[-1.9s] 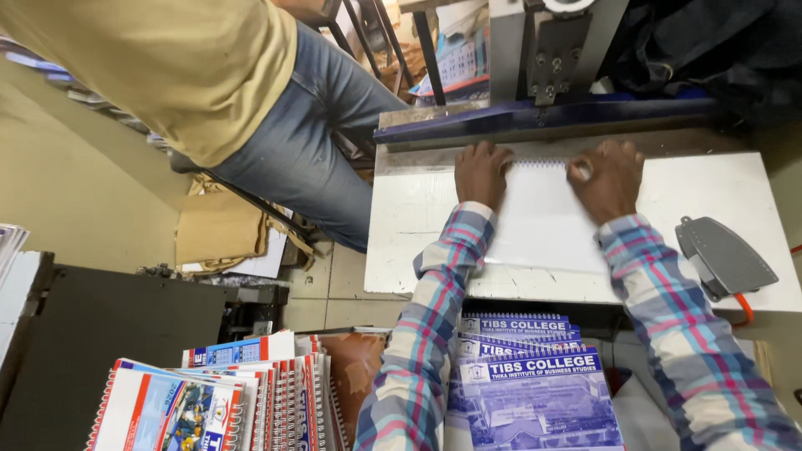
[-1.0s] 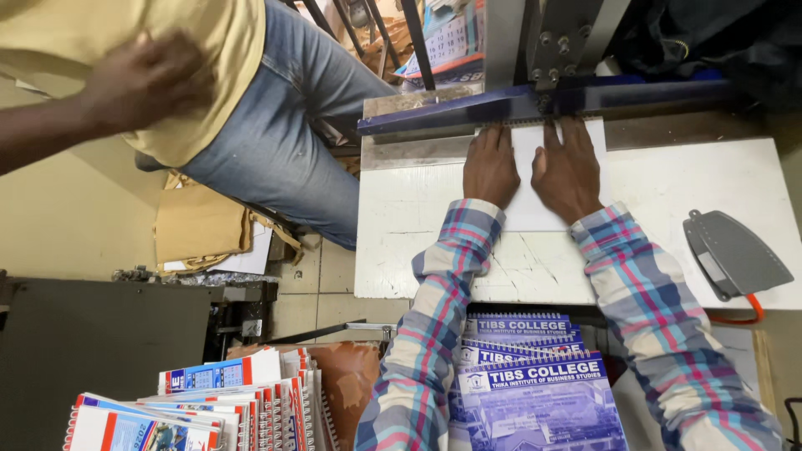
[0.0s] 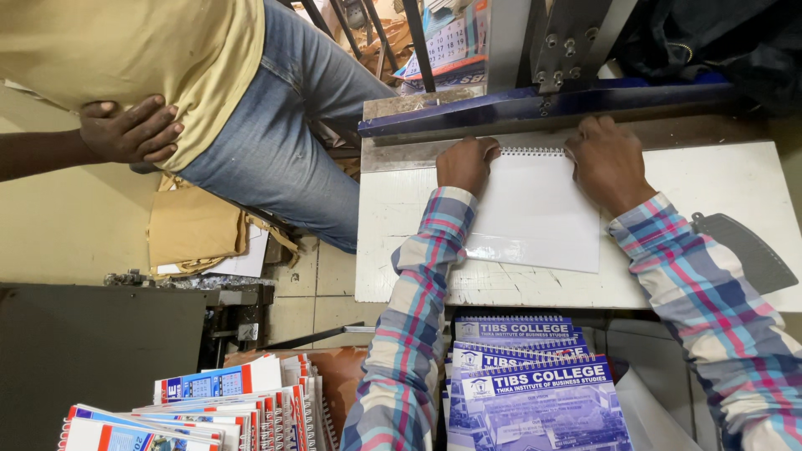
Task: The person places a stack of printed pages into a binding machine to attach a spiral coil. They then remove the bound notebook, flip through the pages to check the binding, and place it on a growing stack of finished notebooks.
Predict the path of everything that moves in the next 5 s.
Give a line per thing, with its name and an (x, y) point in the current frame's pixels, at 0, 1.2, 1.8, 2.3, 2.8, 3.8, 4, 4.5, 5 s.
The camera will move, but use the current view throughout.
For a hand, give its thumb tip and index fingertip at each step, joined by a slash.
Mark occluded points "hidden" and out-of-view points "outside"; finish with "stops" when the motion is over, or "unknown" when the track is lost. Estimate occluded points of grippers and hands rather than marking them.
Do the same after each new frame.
spiral-bound TIBS College desk calendar: (535, 210) (531, 174) (537, 173) (534, 175) (534, 178) (546, 167) (577, 162) (597, 446) (540, 399)
left hand: (501, 151)/(502, 150) (522, 182)/(510, 145) (529, 232)/(528, 209) (529, 233)/(528, 210) (533, 220)/(525, 181) (513, 72)/(485, 95) (461, 120)/(452, 127) outside/(481, 426) outside
right hand: (576, 162)/(573, 157) (524, 158)/(538, 129) (700, 223)/(689, 215) (722, 232)/(720, 220) (626, 276)/(635, 239) (563, 293)/(567, 255) (598, 277)/(606, 251) (626, 433)/(628, 388) outside

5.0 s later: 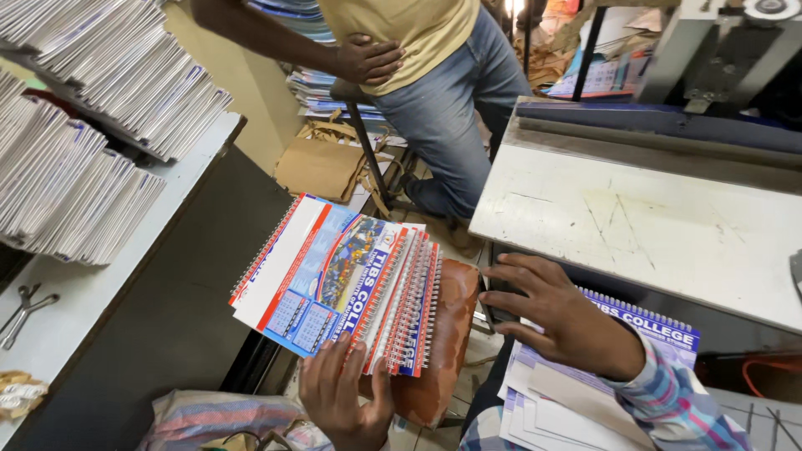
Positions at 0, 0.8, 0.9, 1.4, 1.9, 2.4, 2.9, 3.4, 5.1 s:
spiral-bound TIBS College desk calendar: (316, 278) (325, 297) (340, 296) (647, 246) (653, 243) (632, 262) (640, 188) (651, 187) (665, 186)
left hand: (383, 369)/(361, 360) (352, 395)/(334, 379) (356, 403)/(342, 384) (591, 245)/(608, 241) (613, 232)/(621, 231) (608, 195)/(619, 200) (641, 157)/(649, 138) (649, 159)/(638, 133) (639, 218)/(643, 199)
right hand: (501, 339)/(484, 305) (378, 297)/(374, 284) (391, 290)/(391, 277) (695, 237)/(690, 232) (698, 257)/(704, 251) (668, 211)/(667, 210) (676, 153)/(674, 160) (653, 165)/(673, 153) unknown

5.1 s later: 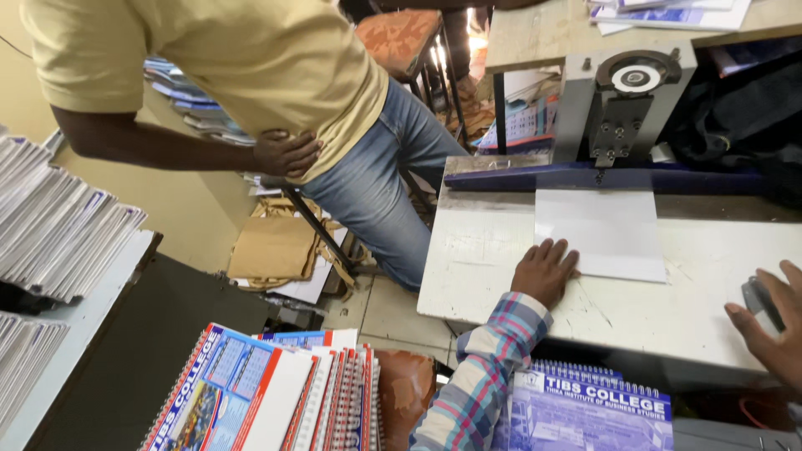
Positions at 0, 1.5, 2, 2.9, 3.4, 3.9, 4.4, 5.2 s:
spiral-bound TIBS College desk calendar: (599, 234) (589, 442) (598, 438) stops
spiral-bound TIBS College desk calendar: (226, 395) (226, 395) (269, 433) (631, 315) (603, 306) (605, 316) (594, 285) (589, 237)
left hand: (583, 269)/(582, 249) outside/(260, 450) outside (586, 329)/(573, 321) (569, 308)/(571, 297) (551, 278)/(558, 280) (555, 224)/(558, 225) (576, 214)/(578, 201)

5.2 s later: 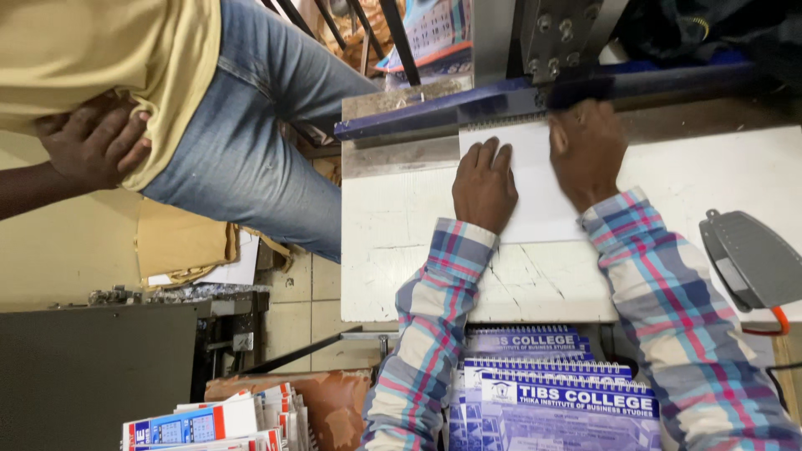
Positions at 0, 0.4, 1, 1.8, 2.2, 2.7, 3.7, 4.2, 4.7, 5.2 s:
spiral-bound TIBS College desk calendar: (526, 182) (530, 186) (529, 175) (531, 172) (534, 166) (531, 164) outside (560, 405) stops
left hand: (508, 166)/(509, 148) (507, 172)/(500, 144) (504, 159)/(497, 131) (522, 242)/(519, 204) (523, 241)/(519, 205) (519, 238)/(513, 207) outside outside outside outside
right hand: (556, 124)/(562, 127) (537, 169)/(541, 150) (530, 163)/(535, 131) (559, 201)/(573, 152) (724, 244)/(742, 208) (707, 247)/(751, 203) outside outside outside outside

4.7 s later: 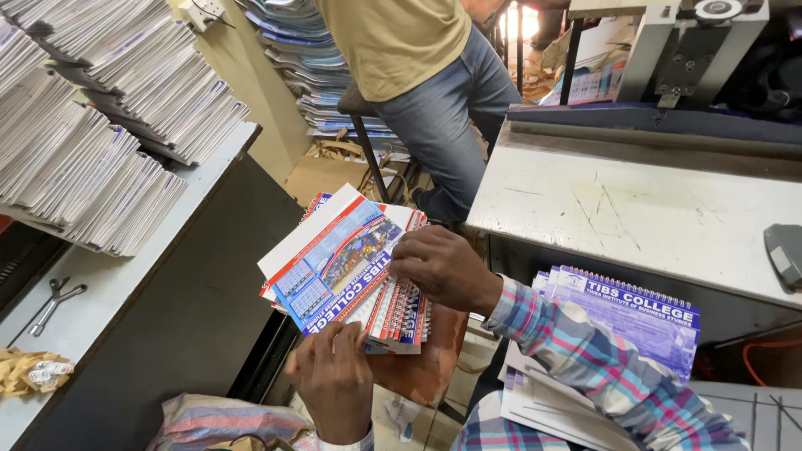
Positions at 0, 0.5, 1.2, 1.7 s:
spiral-bound TIBS College desk calendar: (341, 263) (400, 238) (621, 264) (627, 195)
left hand: (365, 336)/(355, 330) (411, 278)/(404, 282) (600, 194)/(603, 195) (622, 169)/(629, 161)
right hand: (393, 281)/(393, 277) (494, 256)/(496, 243) (661, 209)/(659, 207) (670, 148)/(673, 160)

